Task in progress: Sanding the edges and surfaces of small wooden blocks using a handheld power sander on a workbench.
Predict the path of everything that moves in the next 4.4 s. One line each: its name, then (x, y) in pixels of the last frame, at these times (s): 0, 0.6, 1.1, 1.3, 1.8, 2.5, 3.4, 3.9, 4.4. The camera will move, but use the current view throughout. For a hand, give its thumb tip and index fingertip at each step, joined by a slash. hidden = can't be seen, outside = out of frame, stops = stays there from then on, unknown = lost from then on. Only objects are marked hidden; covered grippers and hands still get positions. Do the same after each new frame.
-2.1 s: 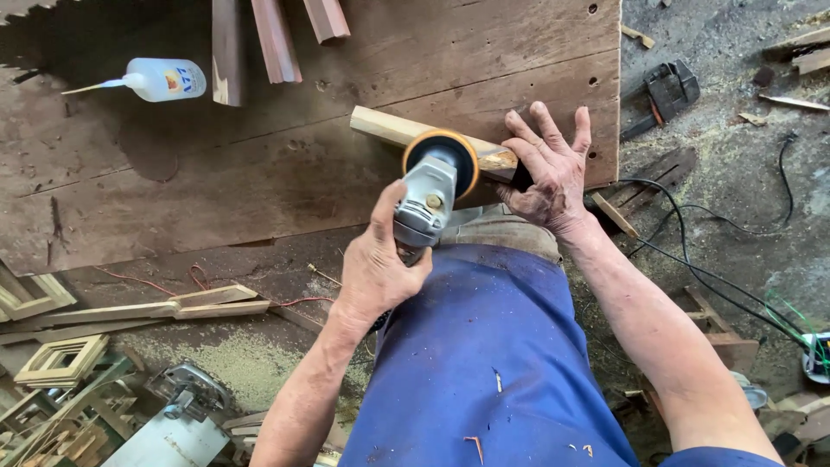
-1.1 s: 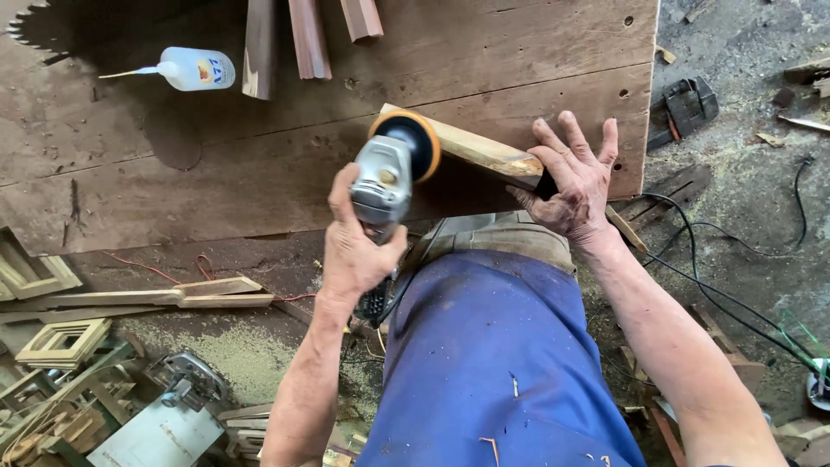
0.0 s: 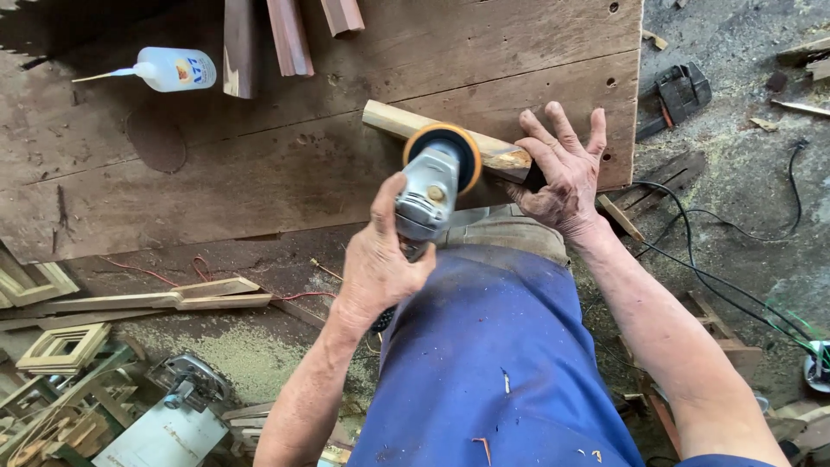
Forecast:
grey power sander with orange disc: (427, 197) (351, 173) (449, 207) (458, 207) (464, 209) (457, 202) (426, 189) (475, 204) (472, 203)
left hand: (431, 250)/(397, 176) (386, 223)/(322, 153) (444, 254)/(420, 184) (448, 258)/(430, 185) (453, 261)/(439, 187) (452, 255)/(430, 182) (433, 243)/(397, 169) (466, 258)/(454, 175) (463, 257)/(449, 174)
right hand: (494, 174)/(518, 145) (490, 173)/(517, 146) (501, 172)/(515, 146) (508, 174)/(515, 146) (511, 174)/(517, 147) (505, 175)/(516, 145) (498, 171)/(518, 146) (519, 163)/(517, 146) (512, 171)/(517, 149)

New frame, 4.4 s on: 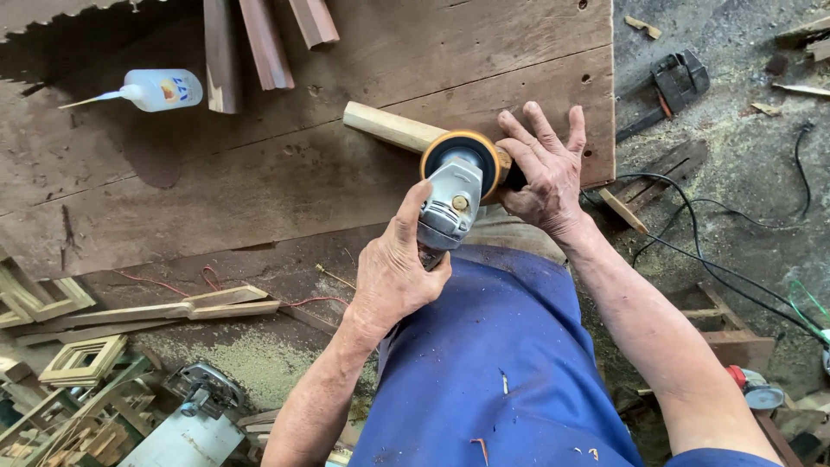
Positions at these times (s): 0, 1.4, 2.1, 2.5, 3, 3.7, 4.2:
grey power sander with orange disc: (450, 205) (320, 210) (325, 198) (332, 177) (434, 189) (463, 186) (458, 177)
faceted pale and dark brown wooden block: (427, 140) (435, 134) (434, 134) (434, 133) (431, 129) stops
left hand: (445, 258)/(424, 177) (356, 244)/(279, 191) (363, 235)/(288, 181) (368, 221)/(298, 159) (431, 243)/(403, 162) (451, 241)/(442, 152) (446, 236)/(433, 143)
right hand: (495, 170)/(498, 149) (488, 164)/(506, 134) (491, 170)/(510, 124) (490, 165)/(506, 134) (496, 158)/(511, 126) (492, 157)/(527, 112) (493, 156)/(527, 113)

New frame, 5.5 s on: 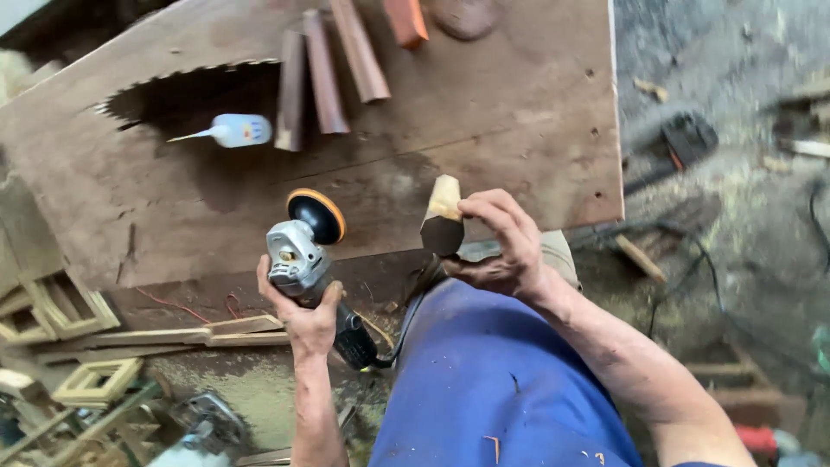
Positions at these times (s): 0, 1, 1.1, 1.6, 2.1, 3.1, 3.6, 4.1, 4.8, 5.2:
grey power sander with orange disc: (300, 262) (315, 273) (317, 270) (321, 271) (336, 268) (370, 198) (439, 212) (402, 202) (446, 215) (434, 215)
faceted pale and dark brown wooden block: (444, 214) (449, 232) (452, 230) (457, 232) (448, 184) (454, 172) stops
left hand: (344, 282)/(269, 255) (356, 293)/(282, 266) (358, 291)/(284, 265) (366, 294)/(293, 265) (377, 293)/(306, 262) (398, 238)/(343, 181) (447, 263)/(415, 195) (422, 248)/(379, 184) (452, 263)/(422, 196) (446, 261)/(408, 197)
right hand: (435, 251)/(460, 203) (457, 258)/(467, 238) (455, 262)/(470, 233) (449, 272)/(460, 223) (482, 215)/(496, 189) (498, 205)/(515, 179) stops

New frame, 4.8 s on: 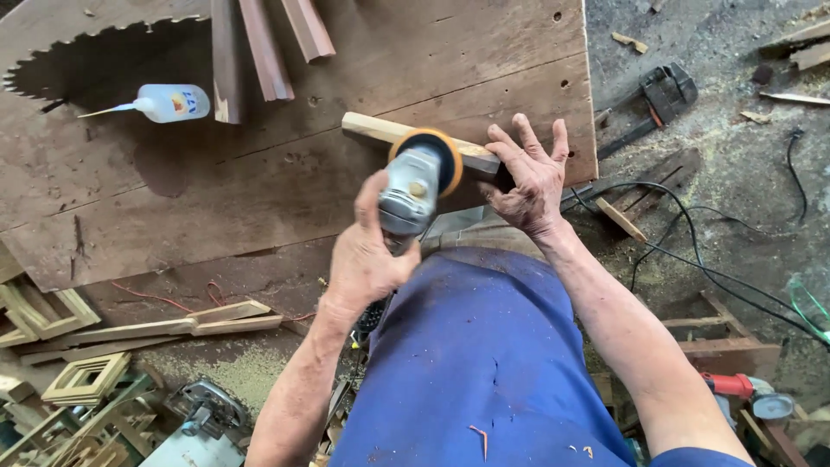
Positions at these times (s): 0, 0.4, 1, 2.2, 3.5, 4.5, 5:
grey power sander with orange disc: (410, 193) (397, 194) (301, 269) (326, 195) (340, 186) (392, 196) (413, 201)
faceted pale and dark brown wooden block: (421, 144) (424, 143) (443, 143) (422, 145) stops
left hand: (420, 245)/(382, 174) (413, 244)/(367, 176) (336, 296)/(265, 263) (358, 237)/(294, 184) (366, 234)/(306, 176) (403, 246)/(362, 182) (421, 254)/(384, 184)
right hand: (477, 176)/(488, 149) (475, 178)/(489, 151) (443, 131)/(402, 122) (454, 169)/(459, 139) (451, 170)/(458, 139) (460, 170)/(461, 139) (470, 176)/(463, 140)

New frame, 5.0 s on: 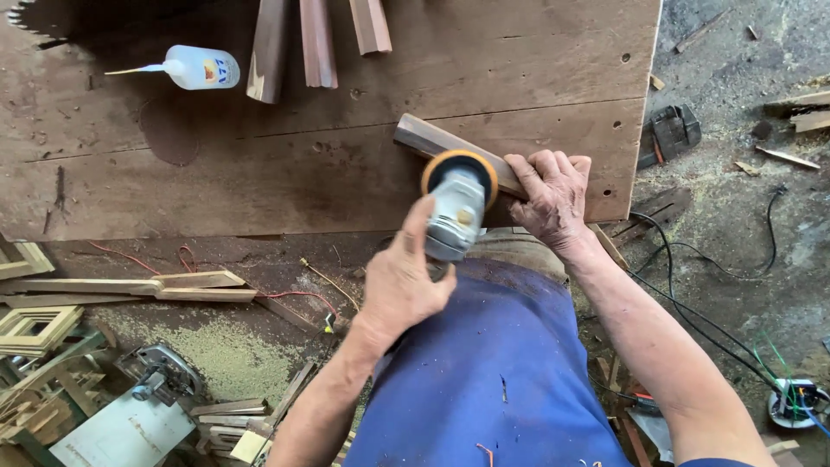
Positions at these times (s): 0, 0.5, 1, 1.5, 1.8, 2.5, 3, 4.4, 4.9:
grey power sander with orange disc: (455, 218) (406, 197) (449, 211) (472, 222) (502, 233) (401, 199) (472, 222) (414, 192) (375, 176)
left hand: (453, 271)/(430, 197) (419, 251)/(377, 179) (442, 263)/(423, 191) (459, 270)/(453, 199) (477, 279)/(487, 206) (412, 250)/(373, 183) (459, 271)/(452, 201) (420, 243)/(386, 172) (401, 226)/(348, 158)
right hand: (503, 196)/(507, 160) (512, 196)/(534, 172) (520, 195)/(533, 174) (531, 201)/(551, 171) (538, 193)/(566, 163) (527, 199)/(546, 184) stops

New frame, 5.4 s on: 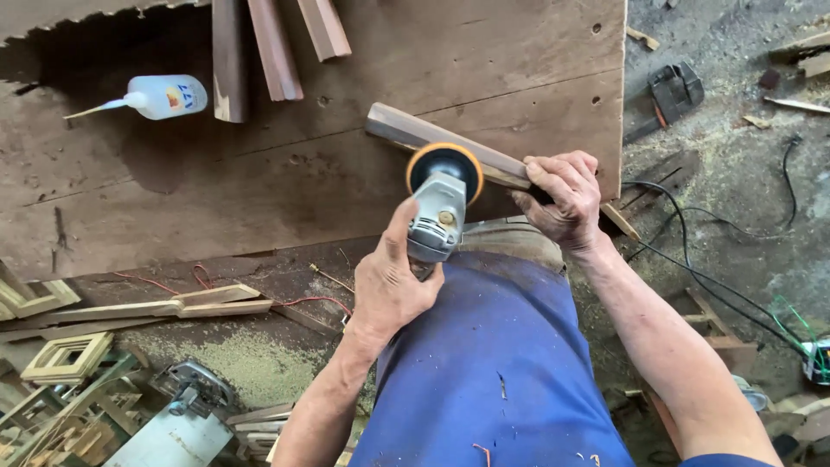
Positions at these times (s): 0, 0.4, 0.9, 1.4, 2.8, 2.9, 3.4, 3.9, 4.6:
grey power sander with orange disc: (437, 218) (453, 215) (439, 207) (282, 245) (353, 214) (374, 215) (377, 209) (346, 201) (323, 245)
faceted pale and dark brown wooden block: (450, 149) (448, 149) (450, 148) (449, 139) (449, 166) (449, 165) (448, 166) (448, 165) (431, 167)
left hand: (437, 264)/(410, 199) (447, 263)/(429, 196) (440, 258)/(411, 190) (331, 268)/(246, 237) (382, 264)/(321, 201) (395, 266)/(339, 199) (399, 259)/(345, 196) (380, 246)/(315, 187) (364, 275)/(285, 227)
right hand: (510, 183)/(525, 170) (508, 182)/(526, 170) (509, 183)/(525, 170) (511, 169)/(504, 156) (492, 191)/(500, 158) (493, 194)/(501, 157) (499, 189)/(506, 158) (498, 189)/(509, 159) (482, 202)/(485, 180)

